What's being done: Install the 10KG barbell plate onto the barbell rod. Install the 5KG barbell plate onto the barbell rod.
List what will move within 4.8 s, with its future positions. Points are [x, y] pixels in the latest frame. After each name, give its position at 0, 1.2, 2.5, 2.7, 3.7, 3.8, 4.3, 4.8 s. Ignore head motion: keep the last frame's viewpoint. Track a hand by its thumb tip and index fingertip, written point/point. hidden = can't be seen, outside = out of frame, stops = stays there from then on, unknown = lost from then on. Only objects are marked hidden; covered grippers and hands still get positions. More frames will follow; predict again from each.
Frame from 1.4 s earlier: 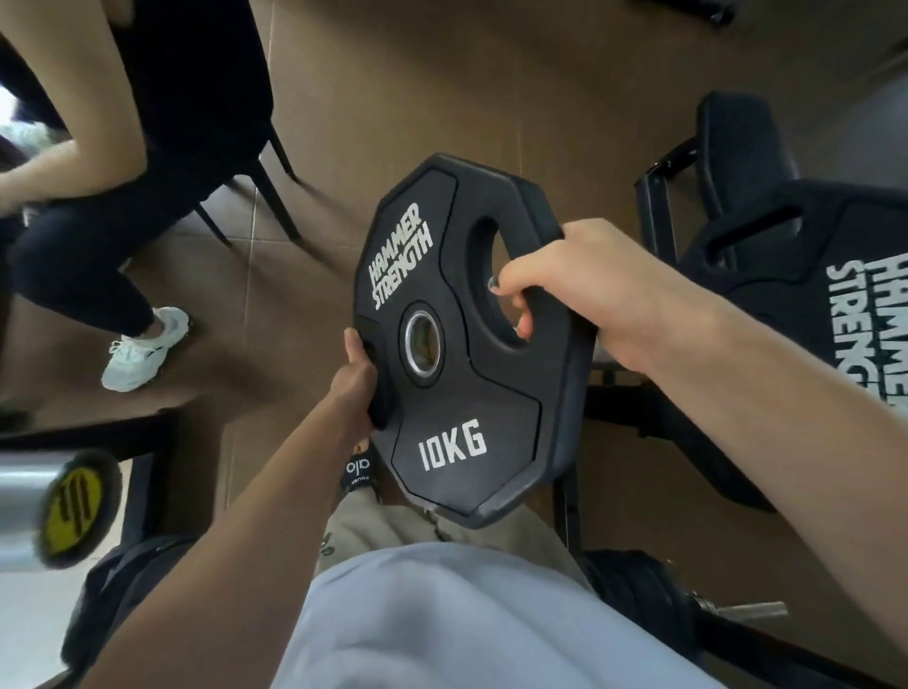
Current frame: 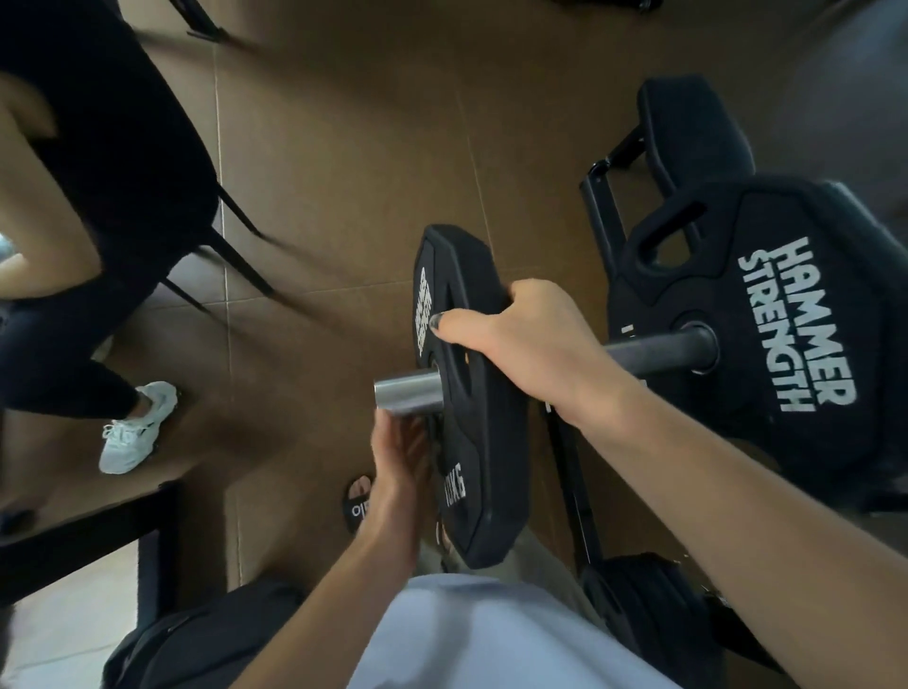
black 10KG Hammer Strength plate: [468, 391] [710, 344] hidden hidden hidden hidden hidden hidden
left hand: [392, 407]/[442, 414] [729, 391]/[675, 370] outside outside outside outside outside outside
right hand: [434, 321]/[454, 336] [777, 297]/[760, 267] outside outside outside outside outside outside

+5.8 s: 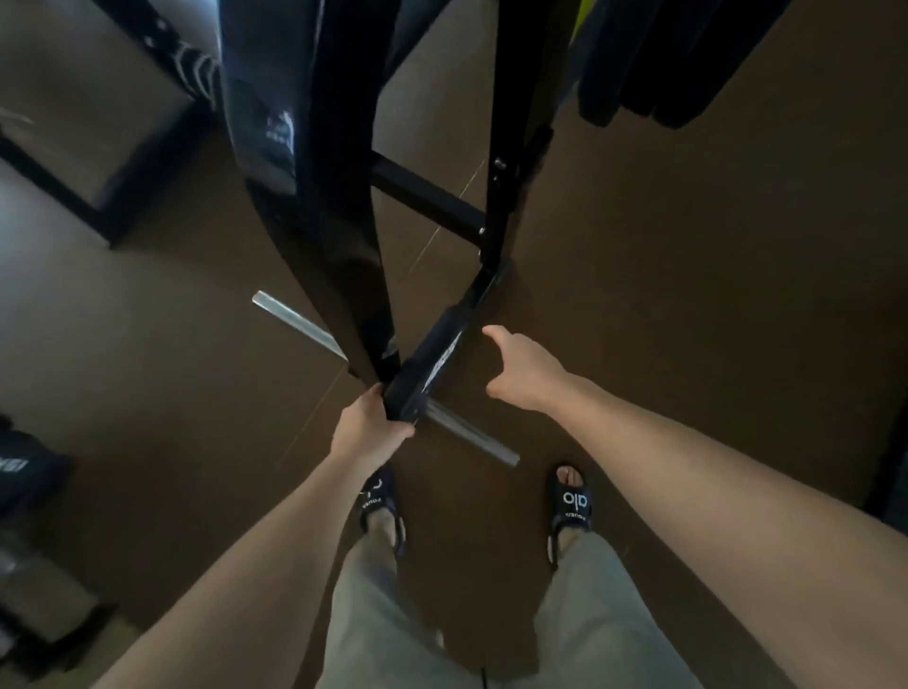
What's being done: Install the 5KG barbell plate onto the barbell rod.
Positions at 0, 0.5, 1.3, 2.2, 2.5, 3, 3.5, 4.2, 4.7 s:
black 10KG Hammer Strength plate: [427, 362] [463, 399] [519, 443] [557, 585] [360, 637] outside outside outside outside
left hand: [411, 429]/[397, 398] [462, 461]/[453, 417] [495, 508]/[496, 463] [521, 674]/[506, 629] outside unknown
right hand: [495, 382]/[486, 319] [514, 396]/[483, 328] [598, 420]/[563, 392] [652, 561]/[627, 548] [479, 648]/[426, 623] outside outside outside outside

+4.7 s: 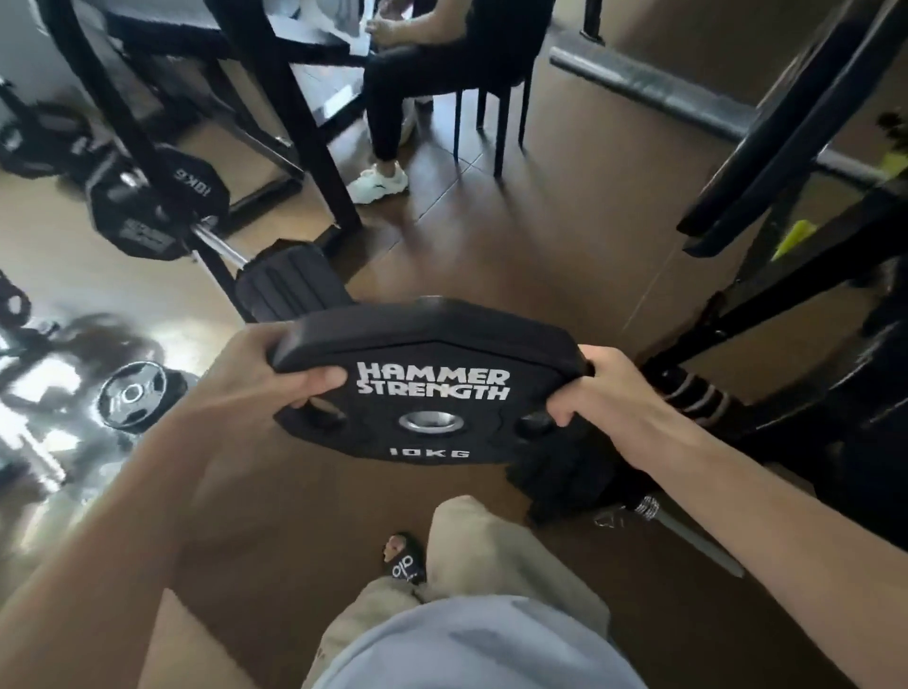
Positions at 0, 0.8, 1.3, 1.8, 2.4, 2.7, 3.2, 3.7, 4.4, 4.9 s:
black 10KG Hammer Strength plate: [431, 389] [490, 169] [549, 128] [550, 135] [562, 137] [575, 152] [574, 153] [582, 163] [578, 134] [593, 144]
left hand: [338, 372]/[344, 368] [443, 52]/[445, 30] outside outside outside/[573, 3] outside/[571, 58] [589, 13]/[590, 70] [597, 35]/[594, 86] outside/[617, 12] [636, 8]/[639, 21]
right hand: [559, 417]/[571, 395] [527, 130]/[554, 130] [571, 61]/[588, 96] [569, 37]/[584, 68] outside outside outside outside outside outside

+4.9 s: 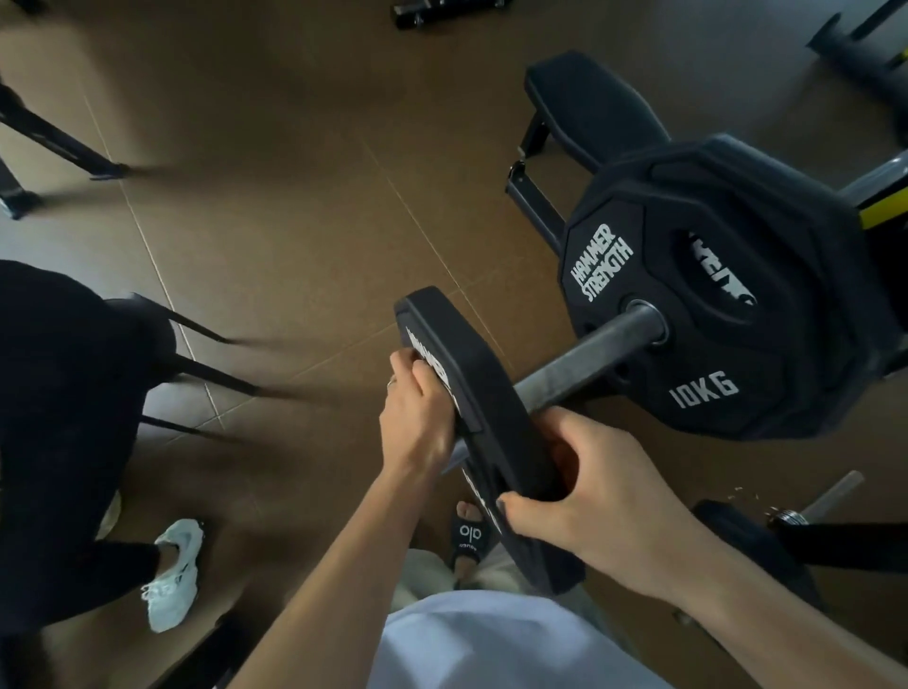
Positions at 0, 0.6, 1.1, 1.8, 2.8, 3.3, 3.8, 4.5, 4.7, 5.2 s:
black 10KG Hammer Strength plate: [487, 438] [594, 348] [610, 350] [667, 310] [669, 339] stops
small black 5KG plate: [703, 590] [703, 590] [703, 590] [703, 590] [703, 590] [703, 590] [704, 596] [654, 654] outside [468, 673]
left hand: [415, 358]/[428, 355] [577, 300]/[555, 302] [642, 248]/[632, 297] [666, 202]/[663, 249] outside/[770, 622] [824, 662]/[764, 640] [771, 627]/[733, 613] [700, 658]/[671, 650] outside [483, 638]/[469, 646]
right hand: [495, 502]/[508, 461] [667, 415]/[735, 396] [575, 433]/[589, 397] [634, 394]/[658, 351] outside outside/[799, 686] [790, 643]/[771, 648] [752, 652]/[720, 646] [728, 644]/[691, 642] [605, 578]/[568, 573]

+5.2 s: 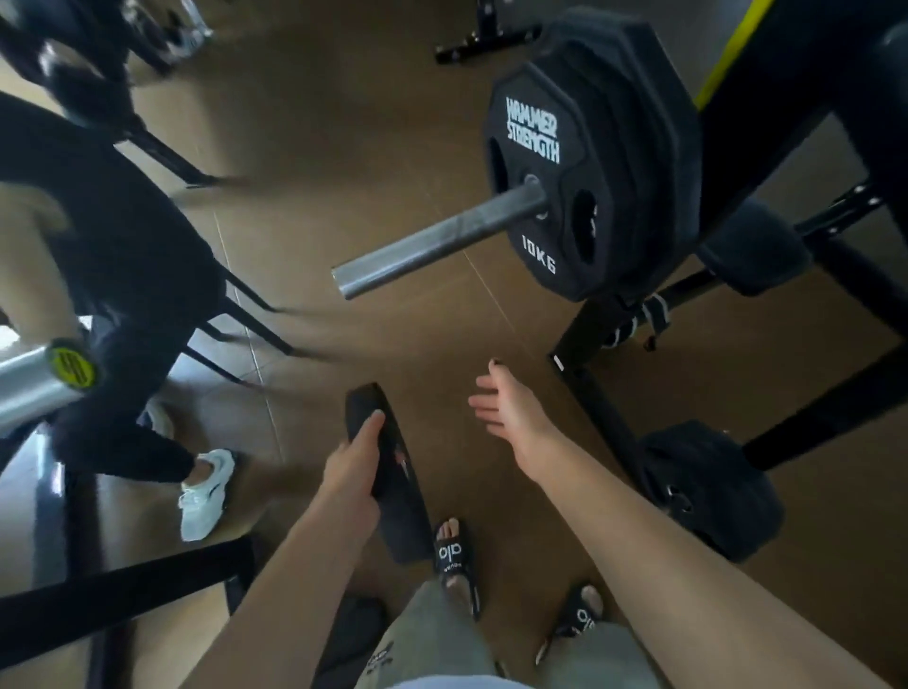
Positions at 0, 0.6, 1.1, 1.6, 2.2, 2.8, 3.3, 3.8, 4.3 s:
small black 5KG plate: [389, 472] [321, 346] [303, 280] [316, 285] [378, 254] [484, 200] [519, 188] [513, 176] hidden
left hand: [386, 410]/[386, 438] [272, 275]/[297, 303] [282, 209]/[299, 238] [298, 232]/[317, 257] [369, 193]/[381, 237] [473, 111]/[447, 142] [491, 91]/[492, 153] [648, 376]/[638, 359] [719, 498]/[735, 457]
right hand: [489, 368]/[472, 383] [374, 382]/[340, 394] [346, 327]/[317, 322] [351, 334]/[331, 332] [415, 306]/[396, 299] [537, 273]/[496, 259] [564, 281]/[529, 257] [696, 445]/[683, 450] [753, 562]/[774, 540]

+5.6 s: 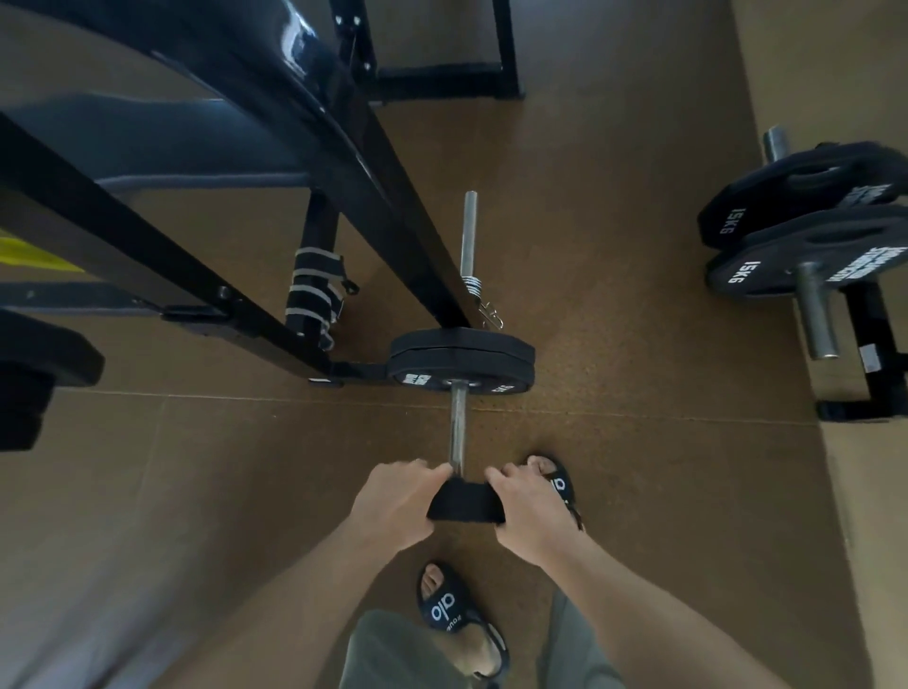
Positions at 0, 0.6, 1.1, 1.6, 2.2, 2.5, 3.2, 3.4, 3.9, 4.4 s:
small black 5KG plate: [465, 500] [636, 459] outside outside outside outside outside outside outside outside
left hand: [429, 509]/[447, 479] [621, 449]/[636, 414] outside outside outside outside outside outside outside outside
right hand: [496, 515]/[485, 480] [724, 499]/[723, 459] outside outside outside outside outside outside outside outside

